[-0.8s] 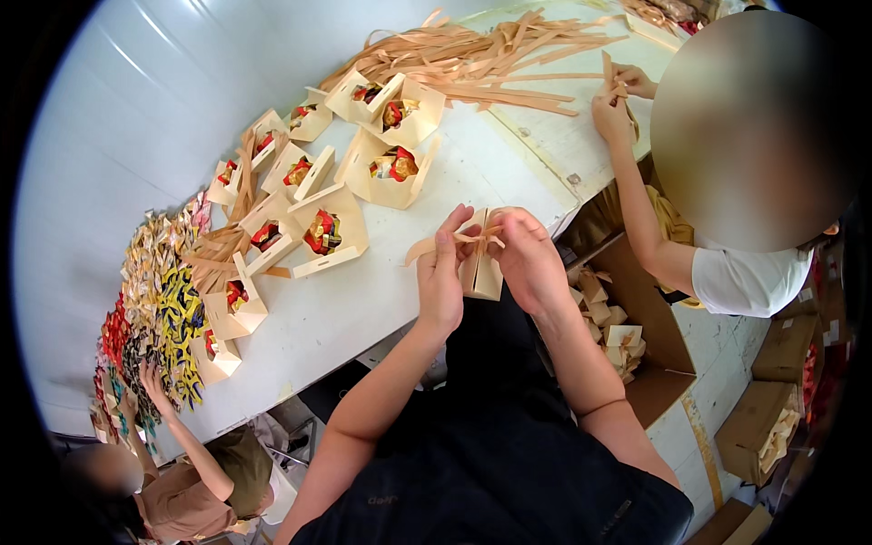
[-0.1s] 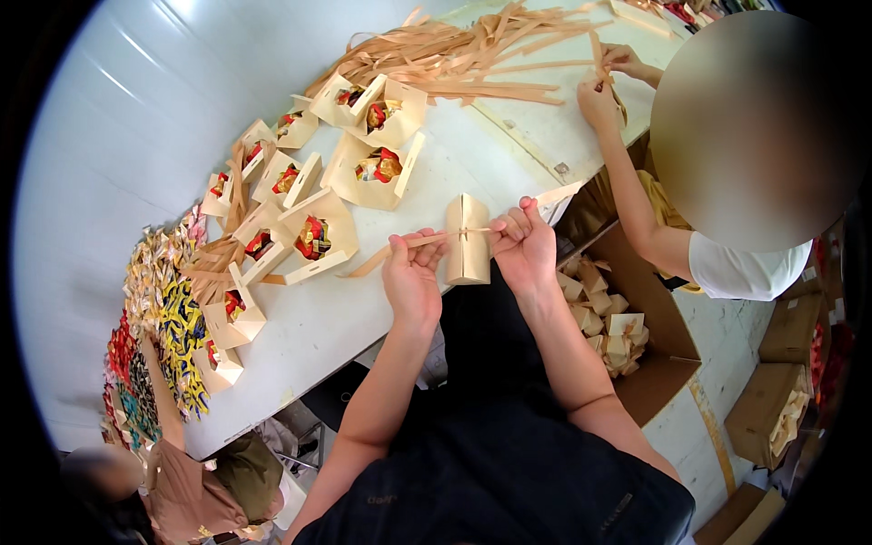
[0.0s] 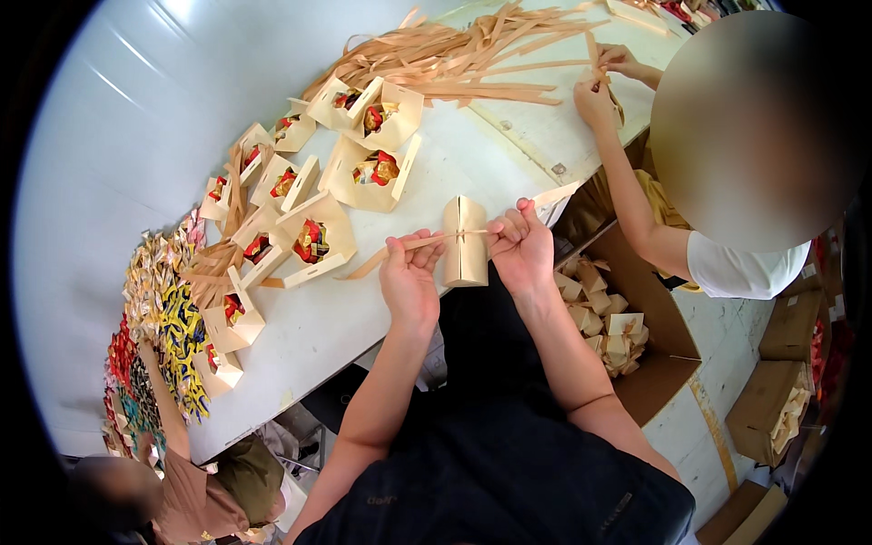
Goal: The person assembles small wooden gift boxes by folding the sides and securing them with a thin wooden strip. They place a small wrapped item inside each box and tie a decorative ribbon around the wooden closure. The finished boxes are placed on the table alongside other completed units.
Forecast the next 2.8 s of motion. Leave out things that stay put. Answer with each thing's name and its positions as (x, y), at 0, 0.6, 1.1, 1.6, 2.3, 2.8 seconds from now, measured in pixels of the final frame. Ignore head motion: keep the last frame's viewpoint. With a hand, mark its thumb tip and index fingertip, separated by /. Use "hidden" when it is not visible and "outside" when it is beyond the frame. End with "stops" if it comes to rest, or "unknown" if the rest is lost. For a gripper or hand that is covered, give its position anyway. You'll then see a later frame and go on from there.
small cream wooden gift box: (465, 243) (458, 262) (461, 247) stops
tan ribbon: (461, 234) (457, 257) (458, 238) stops
left hand: (386, 238)/(416, 238) (365, 242)/(383, 270) (419, 269)/(420, 258) stops
right hand: (529, 201)/(523, 206) (464, 265)/(467, 257) (469, 248)/(475, 226) (470, 246)/(475, 233) stops

